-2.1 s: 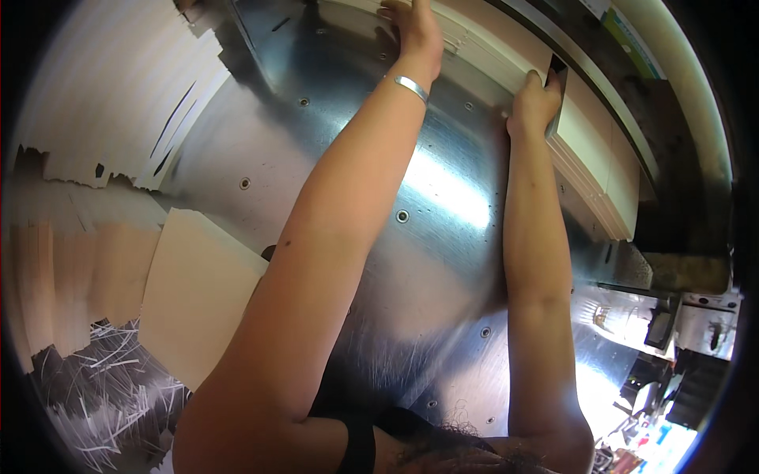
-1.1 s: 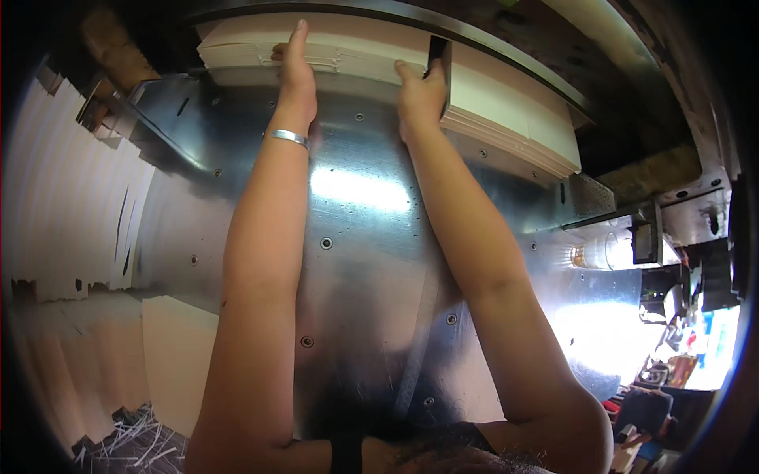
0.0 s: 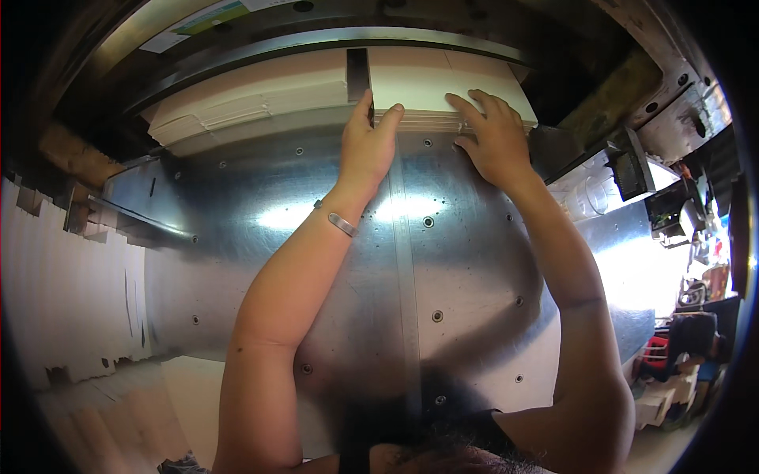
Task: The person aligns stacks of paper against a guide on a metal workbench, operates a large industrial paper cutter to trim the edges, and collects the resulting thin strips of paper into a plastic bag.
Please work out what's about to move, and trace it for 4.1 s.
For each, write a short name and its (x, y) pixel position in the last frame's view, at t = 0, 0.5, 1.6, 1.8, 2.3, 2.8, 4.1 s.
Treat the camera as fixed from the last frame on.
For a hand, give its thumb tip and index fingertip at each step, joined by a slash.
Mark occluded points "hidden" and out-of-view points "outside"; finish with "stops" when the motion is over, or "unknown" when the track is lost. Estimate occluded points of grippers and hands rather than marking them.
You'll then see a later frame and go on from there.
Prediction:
left hand: (398, 107)/(368, 95) (401, 107)/(372, 90) (404, 85)/(361, 66) (403, 89)/(362, 66) (397, 88)/(357, 63) (413, 84)/(420, 86) (447, 93)/(408, 84)
right hand: (463, 138)/(456, 96) (471, 122)/(450, 94) (440, 115)/(488, 82) (429, 100)/(487, 94) (437, 88)/(476, 85) (459, 84)/(470, 92) (456, 89)/(469, 92)

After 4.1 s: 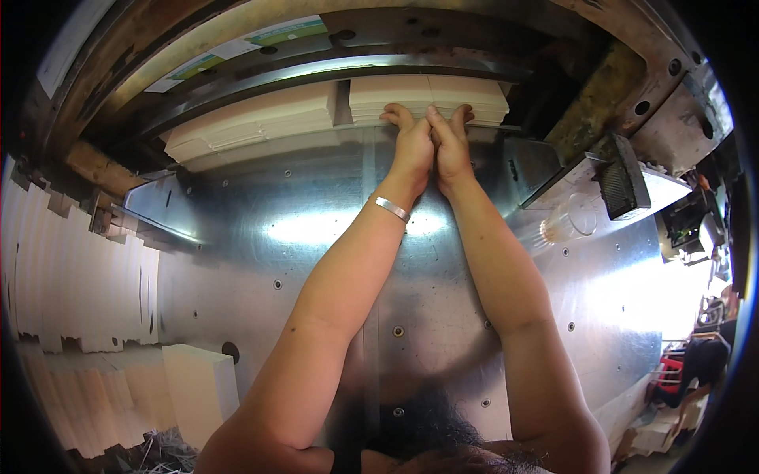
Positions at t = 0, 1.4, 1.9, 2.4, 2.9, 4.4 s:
left hand: (427, 112)/(395, 105) (424, 380)/(435, 337) (345, 415)/(350, 403) (365, 388)/(358, 372) (364, 387)/(356, 371) unknown
right hand: (436, 107)/(460, 108) (420, 112)/(457, 102) (428, 111)/(455, 95) (435, 105)/(464, 99) (435, 105)/(463, 98) (429, 111)/(460, 101)

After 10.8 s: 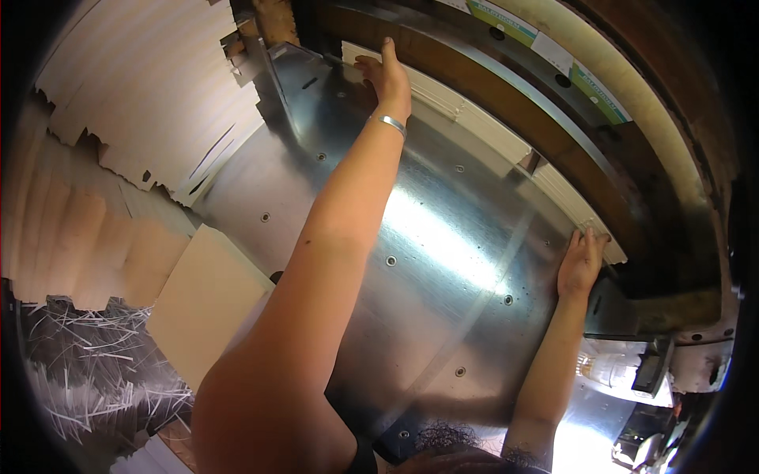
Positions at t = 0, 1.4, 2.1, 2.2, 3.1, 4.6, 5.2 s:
left hand: (386, 40)/(360, 60) (518, 113)/(470, 115) (543, 158)/(533, 158) (566, 183)/(559, 184) (561, 185)/(541, 170) (555, 194)/(543, 169) (553, 191)/(547, 170)
right hand: (591, 230)/(600, 220) (590, 230)/(604, 224) (581, 222)/(594, 229) (587, 222)/(597, 228) (582, 217)/(595, 225) (605, 239)/(598, 226) (605, 238)/(596, 229)

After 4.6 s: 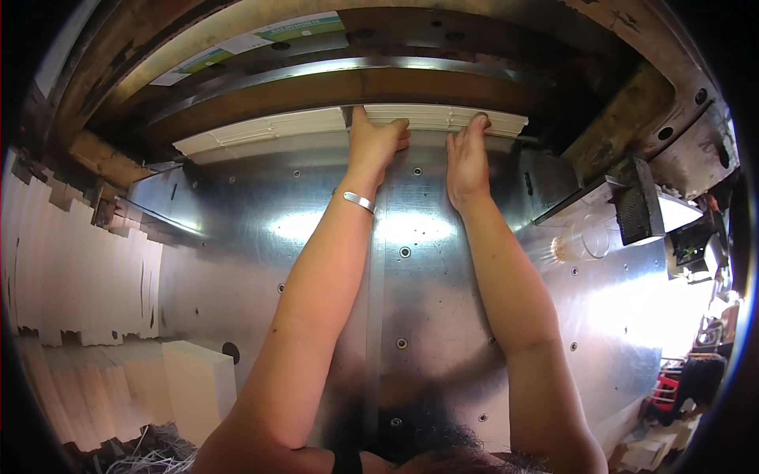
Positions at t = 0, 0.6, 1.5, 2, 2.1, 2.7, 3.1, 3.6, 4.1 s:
short stack of cream paper: (445, 118) (443, 118) (424, 116) (436, 118) (449, 119) (427, 121) (432, 119) (412, 124) (418, 122)
left hand: (403, 121)/(381, 109) (400, 120)/(384, 107) (457, 116)/(403, 107) (425, 116)/(422, 104) (426, 116)/(428, 104) (438, 112)/(405, 108) (349, 86)/(313, 119) (324, 75)/(304, 116) (328, 77)/(302, 115)
right hand: (481, 119)/(480, 111) (482, 118)/(481, 115) (494, 120)/(459, 111) (485, 117)/(473, 106) (487, 119)/(474, 106) (477, 119)/(469, 103) (489, 117)/(476, 105) stops

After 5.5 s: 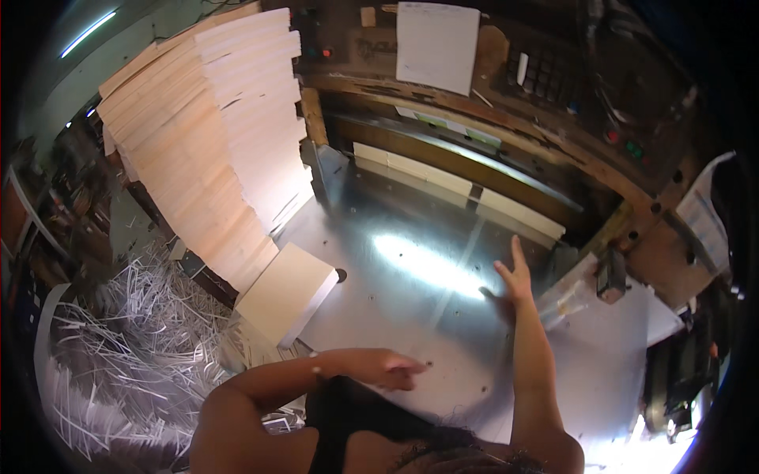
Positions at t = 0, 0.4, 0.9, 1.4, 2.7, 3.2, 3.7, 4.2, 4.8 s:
left hand: (409, 389)/(424, 371) (307, 356)/(318, 363) (276, 314)/(291, 307) (267, 312)/(284, 305) (272, 324)/(284, 317) (265, 318)/(283, 311) (282, 335)/(293, 337) (416, 389)/(392, 383) (506, 319)/(494, 319)
right hand: (496, 264)/(514, 237) (464, 335)/(486, 301) (433, 426)/(462, 381) (438, 428)/(454, 386) (447, 414)/(459, 388) (442, 419)/(458, 387) (445, 425)/(457, 386) (436, 425)/(467, 384) (503, 336)/(510, 304)

